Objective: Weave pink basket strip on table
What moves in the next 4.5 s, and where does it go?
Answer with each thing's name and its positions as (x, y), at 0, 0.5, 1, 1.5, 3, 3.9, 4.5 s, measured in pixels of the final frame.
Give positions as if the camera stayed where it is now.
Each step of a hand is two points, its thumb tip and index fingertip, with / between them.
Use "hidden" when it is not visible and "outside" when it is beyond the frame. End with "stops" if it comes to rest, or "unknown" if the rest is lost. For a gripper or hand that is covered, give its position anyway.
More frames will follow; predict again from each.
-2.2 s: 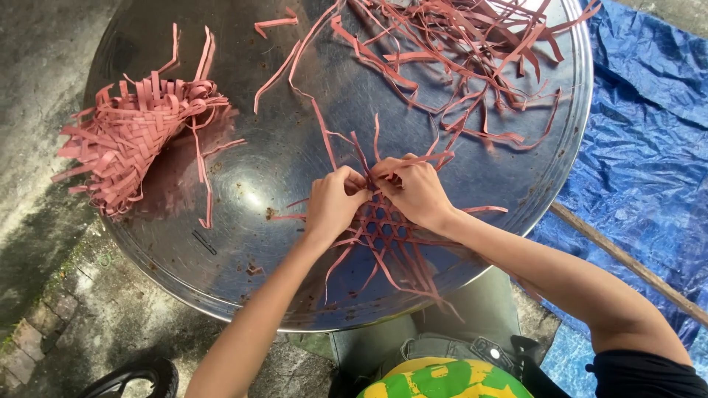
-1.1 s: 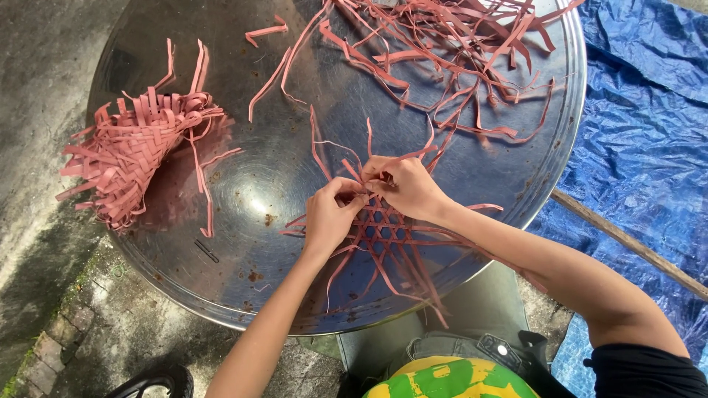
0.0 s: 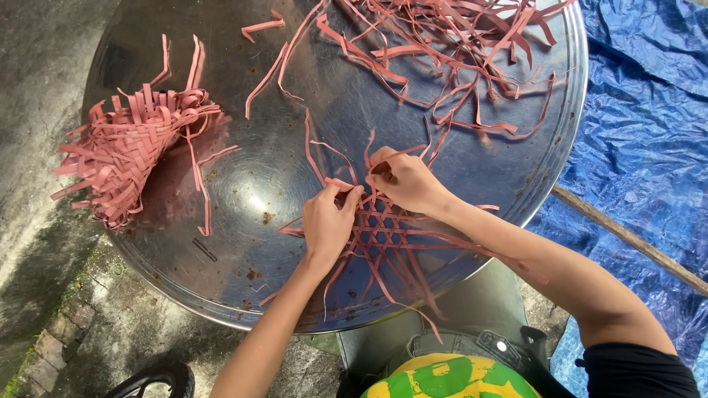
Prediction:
pink hexagonal woven basket base: (377, 222) (378, 230) (384, 224) (385, 227) (392, 229) (388, 231) (385, 238)
left hand: (358, 188)/(353, 194) (362, 196)/(360, 197) (367, 209)/(366, 207) (363, 209)/(367, 203) (379, 209)/(368, 216) (368, 216)/(370, 213) (351, 243)/(347, 232)
right hand: (377, 180)/(373, 173) (389, 209)/(391, 202) (384, 191)/(379, 188) (385, 198)/(385, 206) (366, 189)/(373, 189) (382, 196)/(374, 194) (375, 214)/(369, 210)

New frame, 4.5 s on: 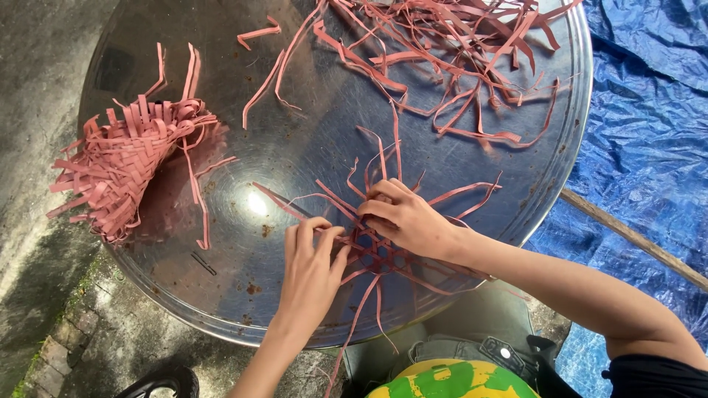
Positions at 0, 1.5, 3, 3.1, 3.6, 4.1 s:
pink hexagonal woven basket base: (378, 242) (371, 238) (372, 221) (371, 223) (358, 228) (352, 232)
left hand: (344, 247)/(340, 236) (351, 251)/(351, 256) (344, 241)/(345, 244) (345, 241)/(343, 244) (331, 234)/(332, 237) (334, 234)/(332, 243)
right hand: (368, 218)/(362, 214) (354, 222)/(347, 226) (365, 183)/(352, 178) (362, 192)/(350, 194) (338, 222)/(341, 217) (331, 228)/(344, 218)

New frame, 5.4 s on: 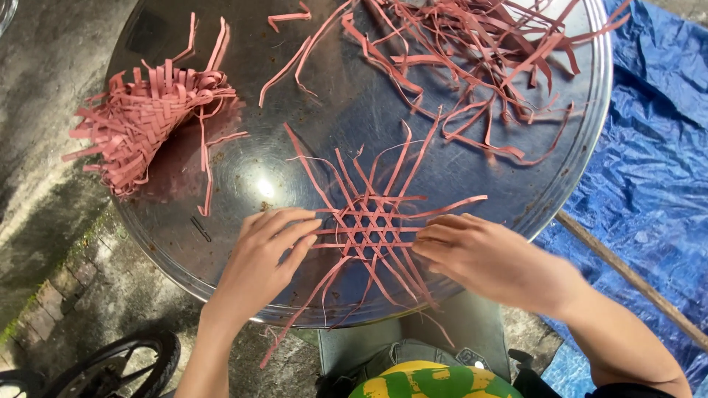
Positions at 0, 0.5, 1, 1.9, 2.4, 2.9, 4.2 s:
pink hexagonal woven basket base: (370, 228) (370, 225) (376, 235) (380, 242) (380, 238) (376, 235) (372, 241)
left hand: (312, 239)/(322, 228) (352, 270)/(341, 232) (367, 271)/(363, 209) (383, 285)/(368, 217) (389, 281)/(369, 211) (352, 221)/(360, 201) (341, 217)/(344, 213)
right hand: (428, 268)/(413, 255) (430, 229)/(401, 227) (383, 211)/(379, 199) (389, 213)/(380, 215) (385, 209)/(370, 204) (380, 194)/(371, 193) (356, 209)/(349, 205)

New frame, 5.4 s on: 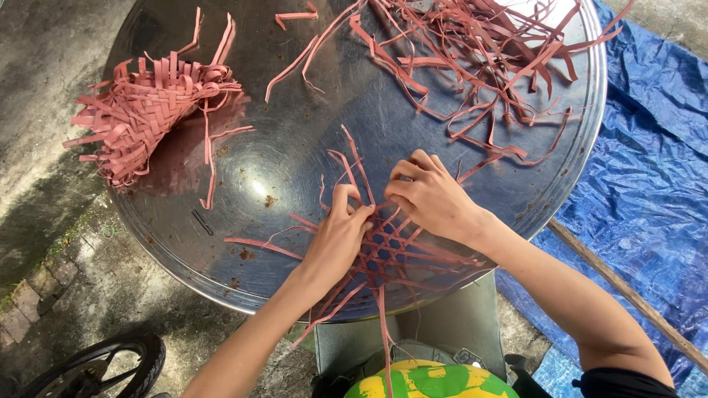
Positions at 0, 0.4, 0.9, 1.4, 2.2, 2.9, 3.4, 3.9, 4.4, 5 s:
pink hexagonal woven basket base: (381, 245) (381, 249) (375, 249) (377, 241) (379, 242) (381, 235) (379, 240) (384, 238) (391, 243) (395, 245)
left hand: (370, 224)/(371, 215) (364, 230)/(355, 224) (343, 220)/(352, 205) (352, 210)/(359, 195) (358, 215)/(369, 203) (359, 217)/(372, 204) (360, 215)/(371, 216) (352, 220)/(370, 200) (360, 231)/(378, 218) (389, 221)/(379, 219)
right hand: (397, 196)/(395, 199) (389, 194)/(388, 194) (391, 238)/(394, 219) (386, 224)/(379, 205) (388, 223)/(380, 193) (386, 221)/(390, 198) (389, 216)/(389, 215) (387, 212)/(382, 208) (414, 188)/(424, 194) (396, 210)/(405, 211)

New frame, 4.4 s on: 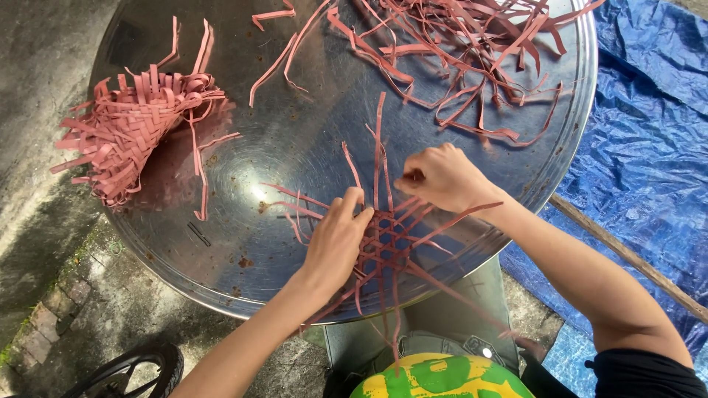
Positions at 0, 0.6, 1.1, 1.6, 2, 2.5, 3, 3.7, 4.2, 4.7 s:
pink hexagonal woven basket base: (383, 239) (387, 241) (387, 238) (384, 239) (383, 238) (384, 236) (386, 239) (383, 238) (379, 237) (372, 225)
left hand: (350, 230)/(367, 216) (379, 218)/(369, 216) (369, 217)/(384, 213) (366, 215)/(383, 216) (369, 210)/(379, 209) (373, 214)/(377, 215) (385, 212)/(380, 215) (380, 213)/(374, 213) (382, 214)/(378, 210) (375, 186)/(366, 186)
right hand: (401, 181)/(412, 186) (384, 206)/(394, 205) (400, 203)/(405, 203) (399, 204)/(396, 202) (396, 213)/(390, 207) (396, 204)/(389, 198) (387, 177)/(387, 164) (399, 209)/(401, 210) (391, 212)/(371, 205) (482, 94)/(470, 83)

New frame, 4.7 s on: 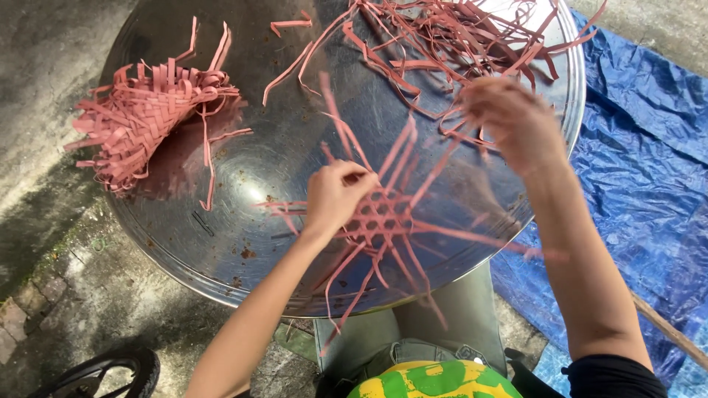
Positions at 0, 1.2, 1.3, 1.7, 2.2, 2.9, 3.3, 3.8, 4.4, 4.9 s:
pink hexagonal woven basket base: (377, 217) (393, 91) (396, 93) (378, 108) (370, 113) (375, 115) (369, 116) (376, 138) (365, 144) (356, 157)
left hand: (382, 180)/(373, 181) (325, 149)/(337, 154) (341, 147)/(350, 149) (362, 148)/(363, 134) (351, 160)/(352, 147) (366, 171)/(361, 152) (351, 165)/(347, 134) (335, 166)/(349, 179) (369, 170)/(372, 159) (355, 151)/(346, 133)
right hand: (485, 100)/(475, 90) (430, 80)/(426, 49) (434, 84)/(427, 58) (414, 118)/(400, 90) (395, 167)/(388, 149) (407, 156)/(408, 157) (404, 155)/(408, 161) (410, 126)/(442, 63) (383, 149)/(387, 149) (369, 161)/(375, 162)

